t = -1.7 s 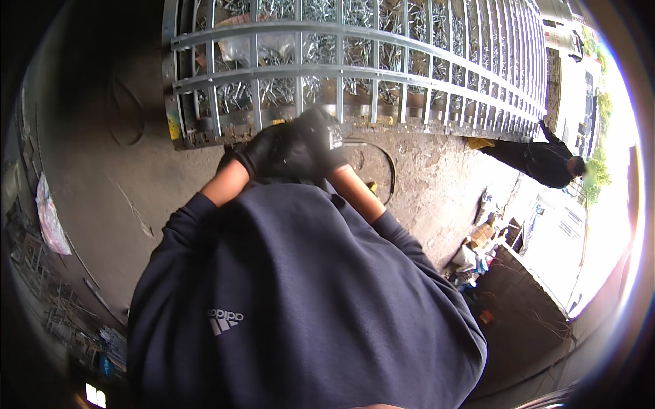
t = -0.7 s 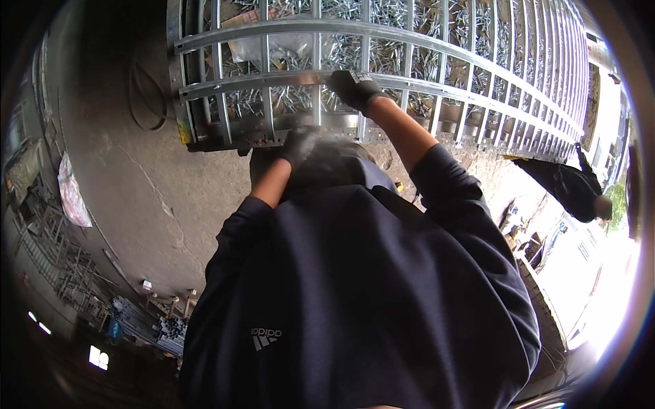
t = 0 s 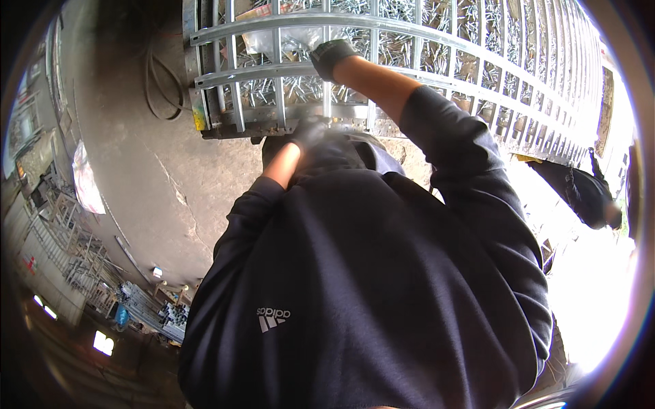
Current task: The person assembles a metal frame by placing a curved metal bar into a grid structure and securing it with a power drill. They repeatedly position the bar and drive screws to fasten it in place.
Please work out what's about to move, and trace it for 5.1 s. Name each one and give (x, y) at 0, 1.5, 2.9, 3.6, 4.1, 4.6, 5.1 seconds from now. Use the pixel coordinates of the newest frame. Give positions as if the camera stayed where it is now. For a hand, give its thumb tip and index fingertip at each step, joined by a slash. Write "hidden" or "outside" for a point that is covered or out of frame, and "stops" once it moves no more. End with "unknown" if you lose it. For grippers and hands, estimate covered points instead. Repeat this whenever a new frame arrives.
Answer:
handful of silver screws: hidden hidden hidden hidden (283, 140) (247, 151) (321, 195)
left hand: (332, 117)/(326, 124) (321, 133)/(321, 137) (282, 112)/(289, 119) (298, 116)/(298, 123) (289, 126)/(292, 137) (238, 134)/(247, 133) (337, 180)/(334, 190)
right hand: (323, 64)/(326, 64) (331, 70)/(333, 70) (299, 120)/(293, 113) (286, 72)/(293, 74) (286, 68)/(291, 66) (294, 99)/(297, 98) (320, 229)/(342, 215)

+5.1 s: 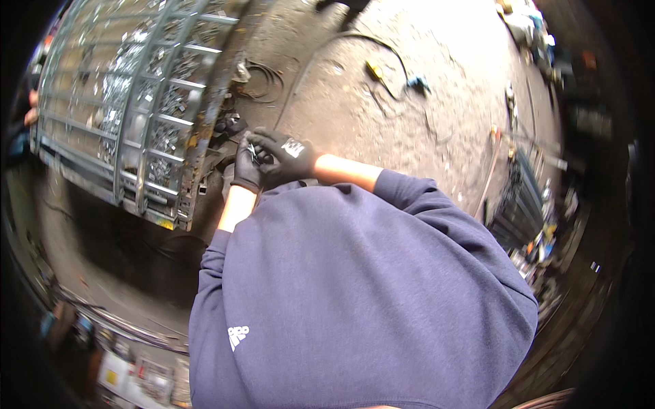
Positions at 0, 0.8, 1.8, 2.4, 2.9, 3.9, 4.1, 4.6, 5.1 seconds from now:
blue corded power drill: (418, 85) (418, 85) hidden hidden (430, 88) (453, 160) (434, 186) (342, 219) (239, 99)
left hand: (247, 132)/(252, 138) (298, 61)/(301, 60) (386, 109)/(380, 110) (381, 108)/(377, 109) (384, 106)/(380, 109) (432, 146)/(428, 136) (411, 163)/(405, 148) (326, 198)/(316, 182) (238, 135)/(246, 119)
right hand: (266, 168)/(252, 138) (433, 137)/(424, 132) (446, 110)/(447, 111) (399, 93)/(400, 95) (430, 102)/(429, 107) (473, 180)/(465, 175) (465, 195)/(460, 191) (409, 166)/(388, 161) (289, 106)/(240, 84)

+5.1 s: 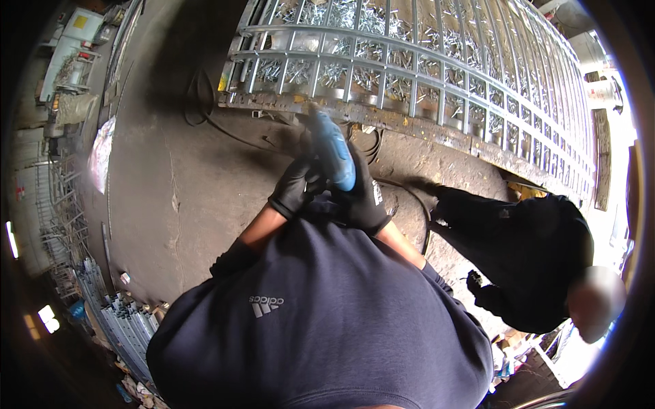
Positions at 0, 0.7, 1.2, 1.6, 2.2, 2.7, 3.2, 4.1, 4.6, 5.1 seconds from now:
blue corded power drill: (332, 150) (368, 38) (359, 10) (339, 10) (335, 13) (327, 12) (330, 16) (324, 20) (321, 20) (319, 23)
handful of silver screws: hidden hidden (245, 81) (238, 78) (235, 65) hidden hidden hidden hidden hidden
left hand: (305, 150)/(319, 154) (243, 55)/(255, 57) (236, 68)/(246, 60) (232, 61)/(245, 57) (234, 48)/(248, 49) (244, 32)/(254, 36) outside outside outside (332, 2)/outside
right hand: (335, 188)/(346, 145) (370, 55)/(364, 56) (367, 22)/(361, 22) (344, 10)/(347, 16) (337, 12)/(342, 16) (329, 9)/(334, 14) (321, 13)/(328, 15) (323, 24)/(321, 25) (320, 16)/(329, 18) (318, 14)/(326, 17)

